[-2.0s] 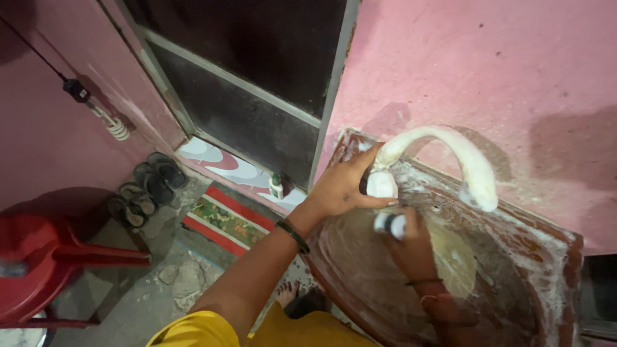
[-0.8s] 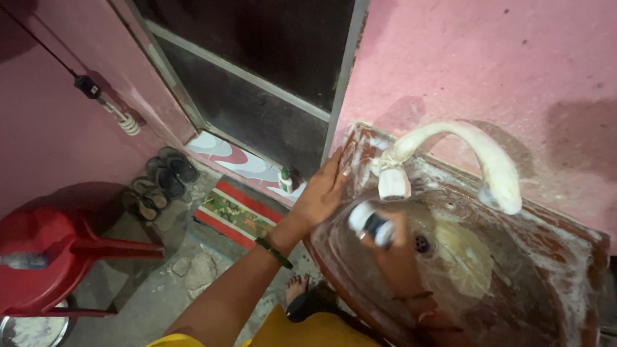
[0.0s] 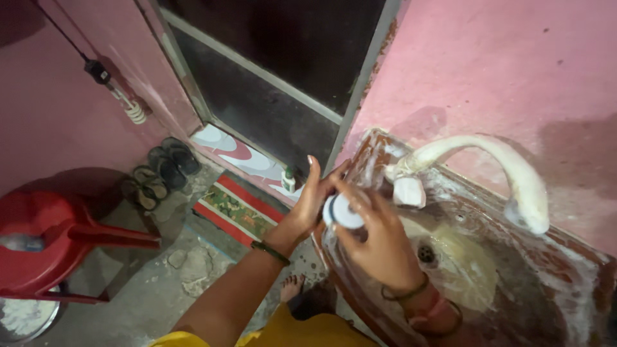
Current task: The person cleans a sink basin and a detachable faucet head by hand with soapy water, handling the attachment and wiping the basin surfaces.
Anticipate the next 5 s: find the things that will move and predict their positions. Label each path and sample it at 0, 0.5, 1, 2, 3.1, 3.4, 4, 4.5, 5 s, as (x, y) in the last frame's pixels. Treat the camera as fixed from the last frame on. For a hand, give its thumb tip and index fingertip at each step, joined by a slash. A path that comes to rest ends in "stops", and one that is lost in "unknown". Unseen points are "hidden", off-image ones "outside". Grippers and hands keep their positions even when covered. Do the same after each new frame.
white and dark blue round scrub brush: (342, 212) (337, 229) (338, 232) (349, 227) (349, 228) (354, 261) (349, 214) (357, 193) (360, 186)
left hand: (310, 157)/(353, 165) (310, 156)/(355, 164) (312, 159)/(351, 163) (337, 172)/(353, 164) (350, 182)/(351, 163) (350, 183)/(351, 163) (339, 177)/(363, 185) (330, 173)/(351, 164) (327, 172)/(352, 167)
right hand: (337, 223)/(343, 175) (337, 245)/(334, 192) (335, 258)/(326, 214) (345, 253)/(338, 215) (347, 256)/(345, 217) (355, 283)/(348, 243) (342, 239)/(336, 207) (353, 213)/(353, 178) (354, 204)/(348, 166)

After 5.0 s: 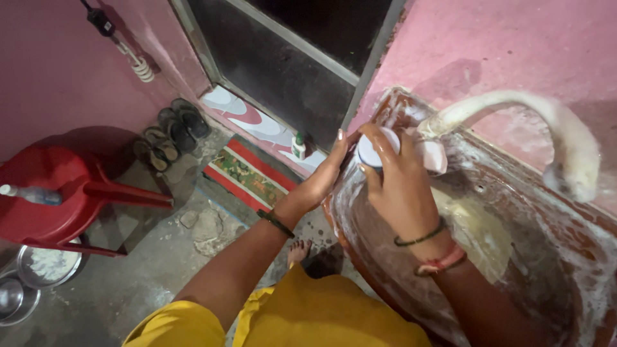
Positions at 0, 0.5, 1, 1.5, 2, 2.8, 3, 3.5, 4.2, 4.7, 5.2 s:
white and dark blue round scrub brush: (376, 148) (381, 133) (385, 132) (380, 146) (382, 138) (387, 137) (381, 156) (383, 147) (368, 164) (363, 122) (353, 110)
left hand: (339, 135)/(365, 131) (346, 137)/(365, 131) (371, 156)/(366, 128) (375, 181)/(365, 128) (374, 173)/(363, 130) (370, 170)/(363, 130) (368, 172)/(361, 131) (374, 168)/(367, 133) (334, 135)/(351, 137) (316, 132)/(358, 133) (308, 135)/(351, 134)
right hand: (367, 167)/(364, 125) (378, 152)/(368, 107) (394, 143)/(385, 107) (387, 160)/(385, 116) (394, 154)/(389, 127) (395, 150)/(393, 118) (387, 168)/(391, 133) (399, 161)/(385, 136) (370, 188)/(369, 153) (348, 138)/(342, 101) (341, 124)/(345, 93)

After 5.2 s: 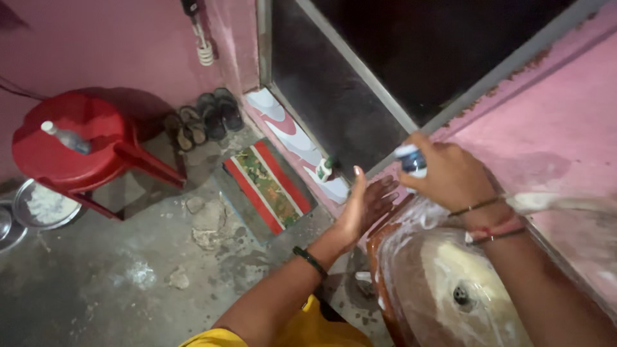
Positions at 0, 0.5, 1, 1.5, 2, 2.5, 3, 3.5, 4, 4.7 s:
white and dark blue round scrub brush: (413, 163) (392, 170) (386, 181) (397, 169) (414, 146) (391, 164) (410, 166) (430, 154) (429, 150) (410, 168)
left hand: (355, 170)/(390, 179) (353, 167)/(392, 180) (359, 167)/(398, 177) (355, 163)/(401, 183) (355, 165)/(391, 181) (398, 165)/(390, 138) (419, 154)/(409, 144) (444, 141)/(433, 137) (439, 136)/(431, 132) (419, 152)/(417, 153)
right hand: (398, 173)/(408, 145) (386, 176)/(392, 156) (382, 195)/(380, 162) (382, 191)/(382, 163) (398, 165)/(403, 139) (397, 187)/(397, 143) (456, 207)/(473, 166) (499, 251)/(492, 231) (485, 253)/(480, 236) (439, 264)/(444, 225)

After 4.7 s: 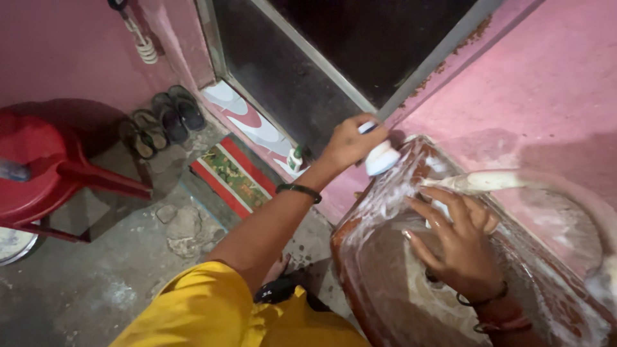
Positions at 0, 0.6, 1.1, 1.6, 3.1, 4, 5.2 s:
white and dark blue round scrub brush: (377, 148) (381, 142) (378, 150) (374, 154) (371, 164) (361, 172) (339, 191)
left hand: (383, 132)/(382, 133) (393, 124)/(383, 126) (385, 131)/(379, 128) (381, 136)/(374, 132) (377, 146)/(373, 142) (361, 155)/(358, 154) (347, 173)/(347, 175)
right hand: (412, 238)/(413, 200) (422, 219)/(411, 203) (423, 215)/(414, 203) (424, 211)/(414, 201) stops

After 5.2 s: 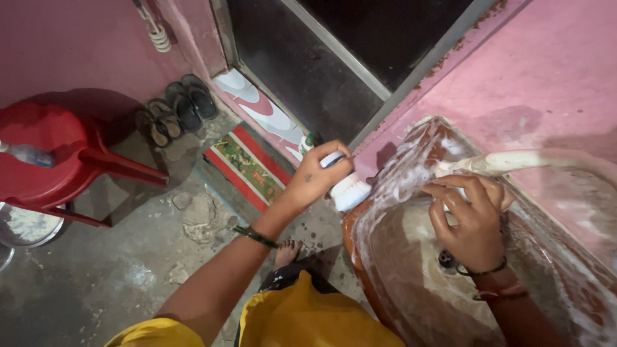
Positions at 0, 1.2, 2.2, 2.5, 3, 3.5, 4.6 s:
white and dark blue round scrub brush: (343, 180) (327, 199) (365, 194) (375, 196) (404, 191) (403, 161) (374, 211)
left hand: (352, 162)/(352, 164) (327, 183)/(328, 183) (375, 192)/(367, 176) (389, 198)/(383, 179) (415, 198)/(418, 171) (414, 142)/(401, 128) (360, 138)/(381, 164)
right hand: (437, 199)/(427, 189) (435, 198)/(426, 190) (434, 198)/(427, 189) (434, 198)/(427, 187) (434, 199)/(433, 189) (396, 196)/(439, 128) (363, 224)/(364, 189)

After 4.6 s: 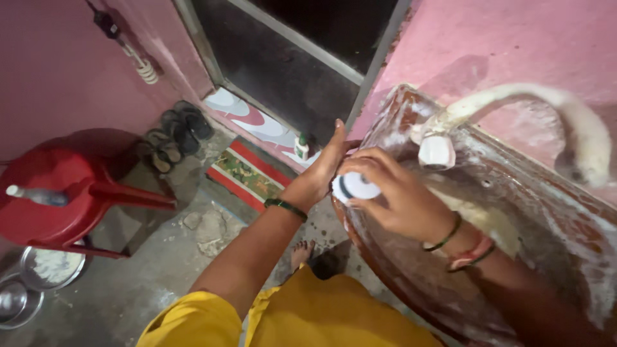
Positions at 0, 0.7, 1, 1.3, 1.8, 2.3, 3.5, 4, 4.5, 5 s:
white and dark blue round scrub brush: (355, 187) (352, 180) (368, 221) (368, 225) (388, 241) (402, 260) (502, 327) (572, 346) outside outside
left hand: (338, 123)/(367, 145) (332, 116)/(371, 143) (342, 121)/(368, 144) (375, 133)/(358, 142) (388, 148)/(368, 141) (387, 149)/(367, 143) (403, 152)/(391, 102) (419, 155)/(401, 94) (403, 170)/(404, 89) (403, 171)/(408, 91)
right hand: (347, 200)/(341, 167) (347, 207)/(326, 179) (363, 247)/(342, 225) (365, 247)/(356, 212) (386, 259)/(375, 220) (402, 273)/(391, 235) (488, 346)/(475, 293) outside/(538, 320) (597, 292)/outside (604, 271)/outside

